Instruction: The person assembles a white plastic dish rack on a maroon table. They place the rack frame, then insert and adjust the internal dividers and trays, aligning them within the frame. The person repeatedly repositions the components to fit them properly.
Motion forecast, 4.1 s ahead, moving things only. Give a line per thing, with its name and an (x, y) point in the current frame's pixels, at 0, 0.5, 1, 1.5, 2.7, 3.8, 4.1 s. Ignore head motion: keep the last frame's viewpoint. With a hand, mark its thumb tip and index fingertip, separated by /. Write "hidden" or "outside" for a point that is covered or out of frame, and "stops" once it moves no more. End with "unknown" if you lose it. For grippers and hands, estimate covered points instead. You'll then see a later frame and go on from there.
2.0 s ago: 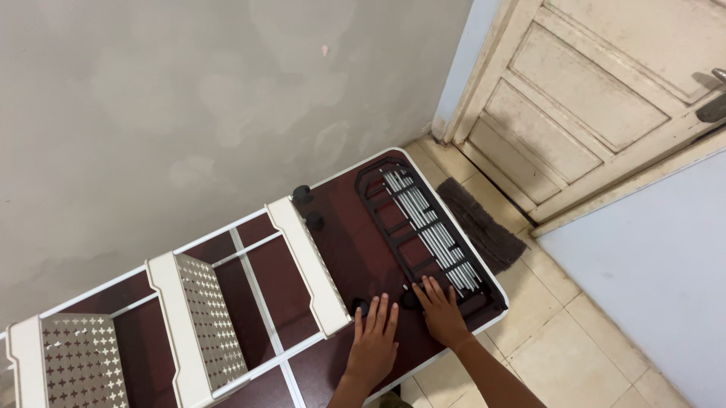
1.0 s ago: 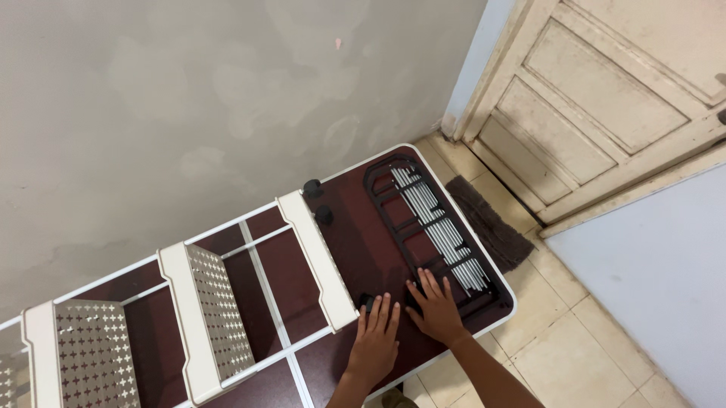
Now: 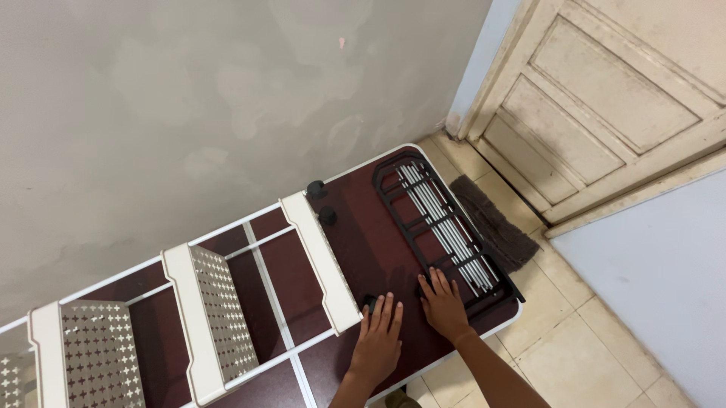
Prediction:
left hand: (401, 342)/(399, 304) (401, 342)/(400, 304) (403, 341)/(402, 304) (370, 336)/(362, 298) (347, 301)/(322, 267) (335, 236)/(297, 204) (330, 229)/(294, 200)
right hand: (423, 299)/(421, 276) (425, 300)/(423, 273) (420, 298)/(426, 272) (397, 296)/(402, 269) (357, 276)/(357, 250) (325, 221)/(318, 194) (320, 216)/(310, 190)

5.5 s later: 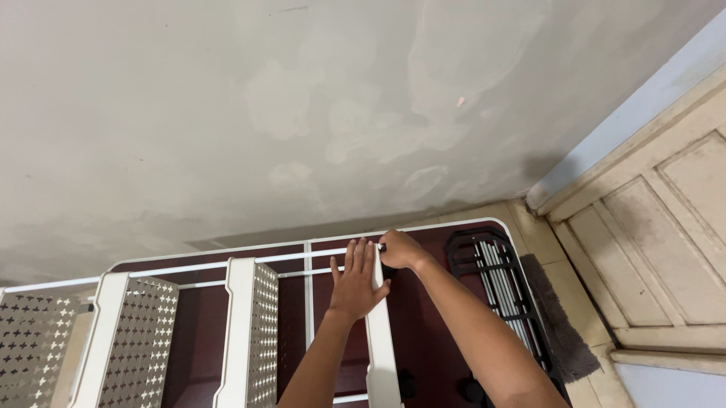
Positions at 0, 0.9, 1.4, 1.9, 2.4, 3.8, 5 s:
black caster wheel: (386, 247) hidden hidden (391, 268) hidden (446, 279) (457, 287)
left hand: (388, 282)/(369, 243) (389, 284)/(371, 244) (388, 284)/(371, 244) (386, 282)/(368, 242) (386, 282)/(368, 241) (403, 282)/(386, 248) (398, 303)/(384, 270)
right hand: (385, 255)/(382, 247) (388, 255)/(389, 254) (393, 251)/(394, 254) (395, 273)/(394, 255) (418, 283)/(415, 269) (446, 292)/(437, 270) (432, 317)/(434, 289)

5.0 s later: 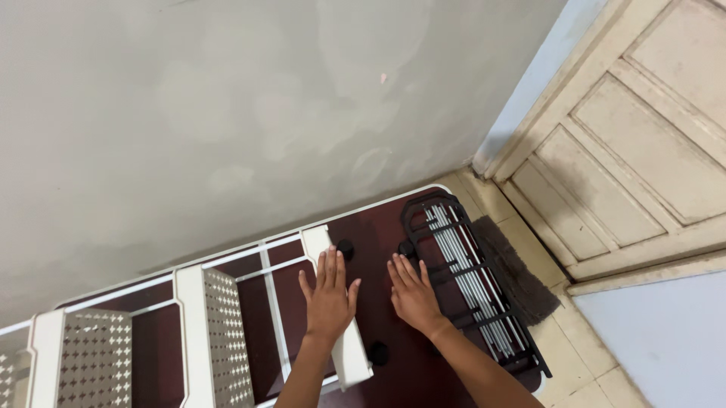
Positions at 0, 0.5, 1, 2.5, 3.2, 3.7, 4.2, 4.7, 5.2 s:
white four-tier plastic rack: (159, 354) (159, 354) (159, 354) (159, 354) (159, 354) (159, 354) (159, 354) (176, 377) (170, 399)
left hand: (356, 280)/(338, 252) (349, 318)/(327, 287) (305, 362)/(280, 327) outside/(194, 400) outside outside outside outside outside
right hand: (393, 288)/(390, 262) (392, 301)/(385, 276) (368, 333)/(360, 306) outside/(253, 376) outside outside outside outside outside

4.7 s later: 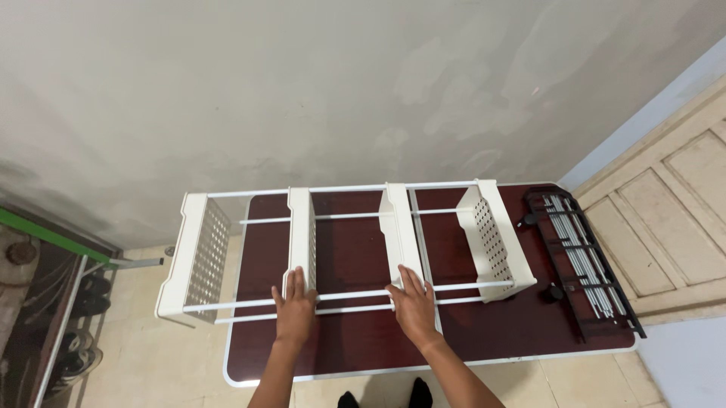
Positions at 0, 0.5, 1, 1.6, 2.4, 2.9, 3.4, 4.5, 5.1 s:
white four-tier plastic rack: (349, 249) (354, 257) (353, 270) (348, 285) (347, 283) (349, 270) (351, 253) (354, 239) (354, 234)
left hand: (312, 300)/(311, 300) (321, 302)/(318, 297) (322, 300)/(317, 294) (319, 300)/(318, 289) (313, 272)/(316, 247) (318, 243)/(315, 215) (320, 228)/(311, 195) (311, 233)/(312, 198) (327, 248)/(317, 223)
right hand: (391, 295)/(388, 290) (400, 295)/(399, 288) (405, 291)/(404, 284) (410, 288)/(407, 282) (405, 271)/(403, 259) (403, 243)/(400, 226) (400, 222)/(396, 212) (389, 257)/(408, 221) (404, 255)/(408, 226)

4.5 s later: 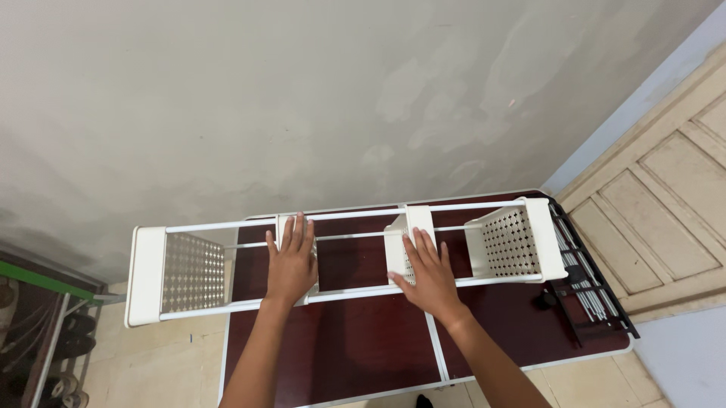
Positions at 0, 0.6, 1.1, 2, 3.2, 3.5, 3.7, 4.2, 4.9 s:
white four-tier plastic rack: (354, 258) (353, 253) (353, 252) (353, 257) (360, 285) (360, 297) (360, 296) (356, 288) (352, 268)
left hand: (310, 256)/(309, 220) (327, 269)/(316, 245) (316, 274)/(315, 240) (314, 272)/(309, 238) (320, 296)/(316, 258) (319, 296)/(316, 259) (320, 291)/(317, 257) (318, 267)/(313, 236) (312, 270)/(313, 242)
right hand: (390, 274)/(406, 237) (404, 271)/(406, 242) (404, 259)/(405, 231) (408, 261)/(402, 237) (422, 281)/(411, 269) (426, 282)/(413, 270) (426, 277)/(415, 260) (421, 257)/(416, 227) (409, 224)/(402, 197)

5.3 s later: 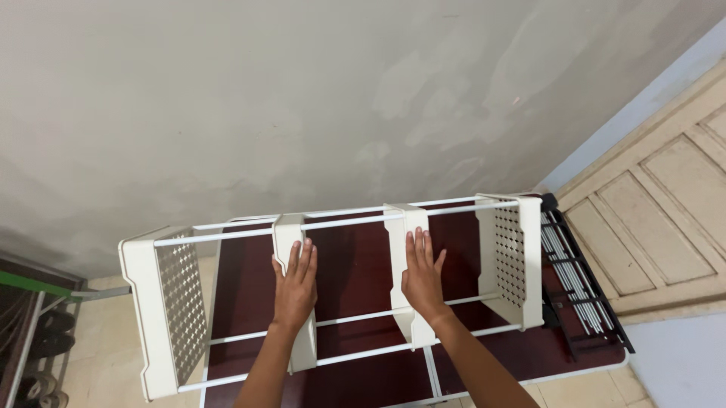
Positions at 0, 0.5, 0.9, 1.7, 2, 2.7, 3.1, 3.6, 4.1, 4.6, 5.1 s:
left hand: (306, 276)/(314, 247) (313, 270)/(320, 241) (309, 269)/(311, 237) (319, 279)/(315, 252) (325, 283)/(314, 257) (345, 310)/(331, 284) (364, 331)/(355, 305) (385, 342)/(379, 314) (425, 339)/(422, 307) (466, 334)/(458, 307) (489, 333)/(484, 307)
right hand: (413, 268)/(409, 234) (416, 282)/(411, 253) (414, 279)/(405, 254) (410, 272)/(402, 254) (405, 276)/(398, 256) (389, 312)/(392, 290) (400, 326)/(406, 301) (426, 342)/(433, 318) (460, 342)/(465, 316) (492, 337)/(493, 308) (514, 327)/(515, 299)

